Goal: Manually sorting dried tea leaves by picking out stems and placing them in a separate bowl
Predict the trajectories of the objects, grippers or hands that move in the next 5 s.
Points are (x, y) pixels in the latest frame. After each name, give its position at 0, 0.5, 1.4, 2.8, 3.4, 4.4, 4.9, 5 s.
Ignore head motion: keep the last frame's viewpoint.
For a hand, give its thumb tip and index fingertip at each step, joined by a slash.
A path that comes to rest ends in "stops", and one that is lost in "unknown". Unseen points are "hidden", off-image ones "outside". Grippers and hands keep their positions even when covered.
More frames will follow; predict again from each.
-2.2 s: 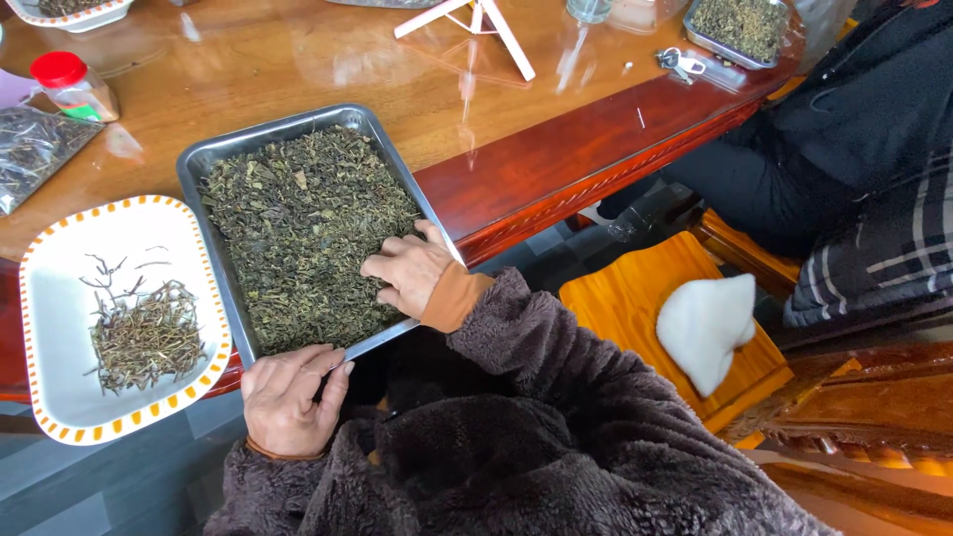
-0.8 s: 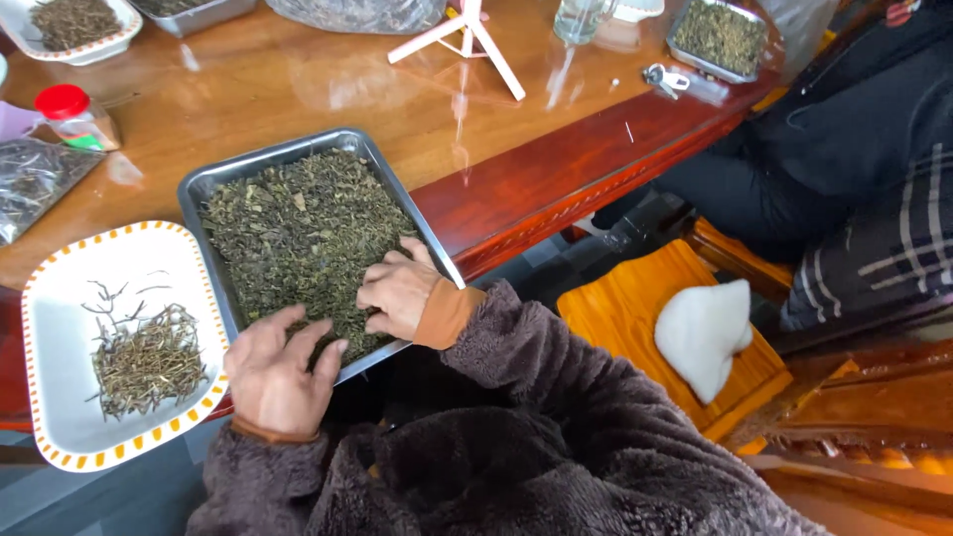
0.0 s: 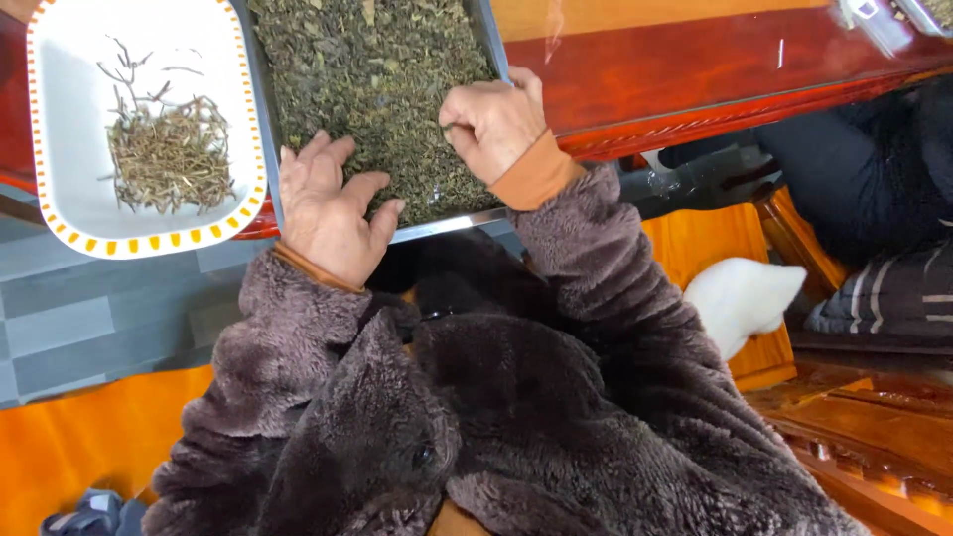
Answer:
thin dried tea stem: hidden hidden hidden (415, 171) (165, 132) hidden hidden hidden
left hand: (398, 202)/(384, 178) (388, 209)/(382, 203) (371, 223)/(368, 214) (408, 171)/(400, 177) (160, 132)/(158, 140) (375, 214)/(374, 192) (371, 190)/(363, 188) (381, 189)/(373, 187)
right hand: (448, 121)/(450, 134) (460, 113)/(454, 118) (440, 138)/(445, 150) (419, 171)/(428, 170) (455, 162)/(457, 178) (413, 211)/(398, 179) (432, 150)/(429, 138) (430, 163)/(419, 133)

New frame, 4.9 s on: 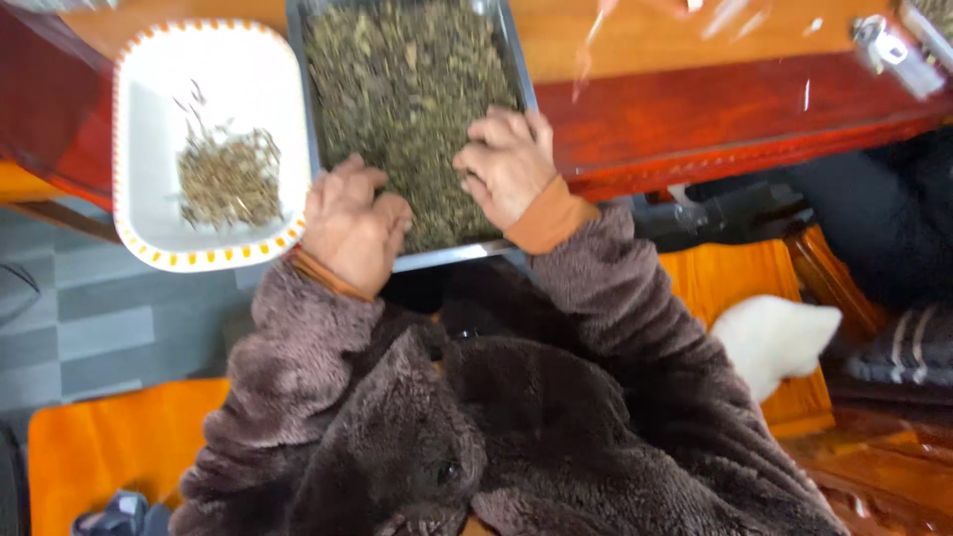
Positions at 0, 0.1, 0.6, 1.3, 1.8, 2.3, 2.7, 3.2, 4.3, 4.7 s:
left hand: (403, 214)/(396, 212) (413, 214)/(405, 211) (409, 214)/(409, 213) (403, 214)/(409, 215) (402, 208)/(408, 208) (396, 210)/(404, 209) (397, 212)/(403, 215) (350, 187)/(360, 189) (429, 241)/(435, 236) (426, 243)/(431, 237)
right hand: (462, 179)/(460, 168) (459, 191)/(450, 163) (442, 217)/(439, 191) (456, 176)/(457, 167) (479, 139)/(482, 151) (479, 151)/(483, 157) (463, 181)/(467, 175) (465, 133)/(455, 117) (486, 187)/(473, 192) (482, 187)/(475, 187)

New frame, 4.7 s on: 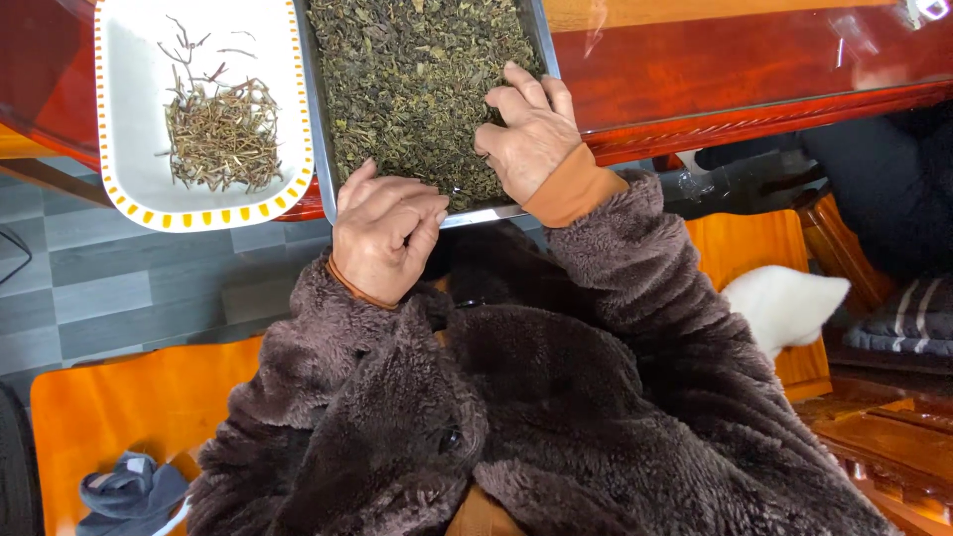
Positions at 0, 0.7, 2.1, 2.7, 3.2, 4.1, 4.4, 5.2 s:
left hand: (440, 209)/(444, 204) (457, 163)/(457, 162) (447, 171)/(436, 163) (439, 159)/(427, 165) (221, 122)/(201, 86) (411, 165)/(412, 151) (435, 169)/(431, 153) (448, 179)/(445, 178)
right hand: (495, 151)/(488, 151) (460, 158)/(470, 156) (459, 158)/(461, 155) (458, 149)/(462, 152) (470, 148)/(468, 151) (457, 143)/(451, 151) (466, 144)/(462, 144) (484, 151)/(484, 137)

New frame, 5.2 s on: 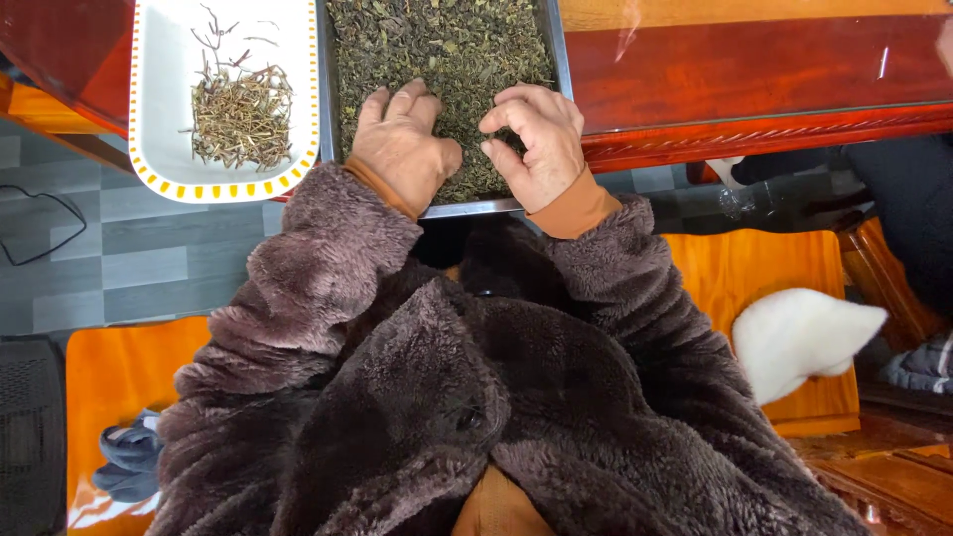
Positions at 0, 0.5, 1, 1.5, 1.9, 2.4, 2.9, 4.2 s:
thin dried tea stem: hidden hidden hidden hidden (448, 148) (444, 158) (276, 110) hidden
left hand: (452, 172)/(449, 170) (435, 135)/(437, 133) (414, 124)/(411, 116) (416, 143)/(411, 126) (443, 153)/(445, 135) (443, 152)/(432, 154) (268, 112)/(267, 104) (432, 215)/(426, 208)
right hand: (485, 144)/(485, 130) (472, 150)/(472, 136) (460, 159)/(463, 165) (460, 168)/(463, 178) (454, 150)/(458, 156) (449, 148)/(454, 159) (474, 146)/(468, 146) (461, 138)/(455, 111)

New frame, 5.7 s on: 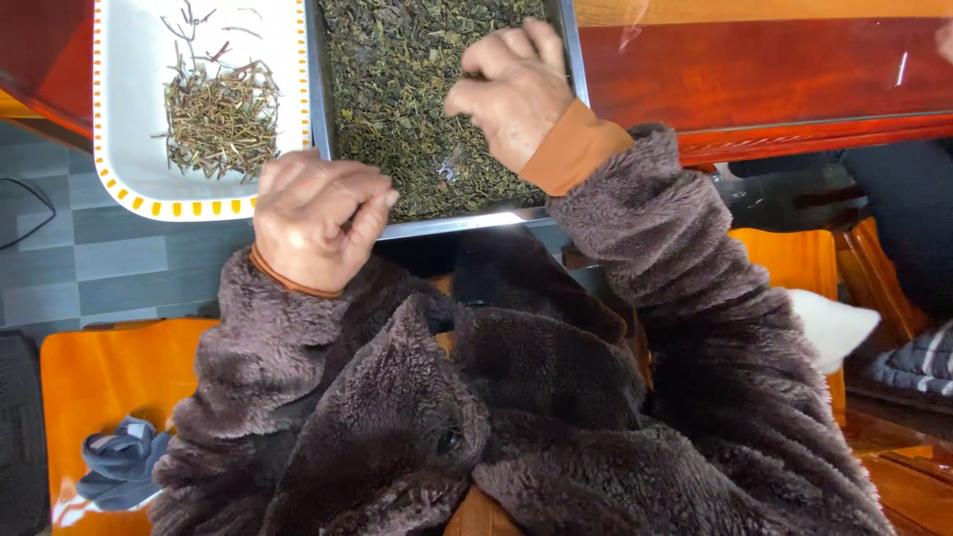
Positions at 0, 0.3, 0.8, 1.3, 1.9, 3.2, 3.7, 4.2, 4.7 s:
thin dried tea stem: hidden hidden (467, 118) (457, 125) (260, 111) hidden hidden hidden hidden
left hand: (390, 185)/(387, 187) (391, 154)/(382, 157) (448, 128)/(438, 116) (458, 125)/(447, 135) (252, 102)/(267, 117) (380, 129)/(384, 132) (437, 130)/(420, 92) (380, 126)/(394, 104) (386, 158)/(390, 144)
right hand: (485, 113)/(456, 115) (470, 110)/(467, 120) (476, 114)/(470, 118) (456, 123)/(456, 123) (442, 96)/(414, 95) (459, 127)/(461, 131) (527, 114)/(514, 105) (514, 139)/(506, 139) (515, 96)/(512, 102)

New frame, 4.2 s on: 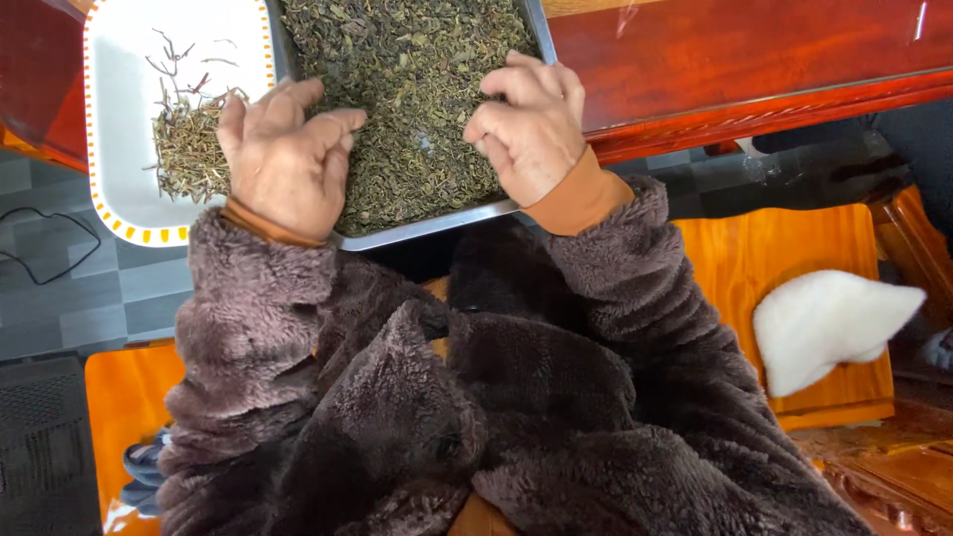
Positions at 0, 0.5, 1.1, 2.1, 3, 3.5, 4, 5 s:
thin dried tea stem: hidden hidden hidden hidden hidden hidden (425, 156) (351, 138)
left hand: (348, 140)/(358, 118) (354, 172)/(356, 157) (358, 244)/(358, 231) (352, 236)/(355, 234) (355, 238)/(357, 235) (354, 236)/(358, 232) (348, 231)/(352, 227) (323, 136)/(322, 149)
right hand: (485, 140)/(474, 141) (475, 98)/(472, 105) (408, 201)/(416, 167) (442, 185)/(447, 154) (450, 98)/(446, 93) (429, 182)/(443, 159) (428, 147)/(434, 158) (366, 132)/(368, 132)

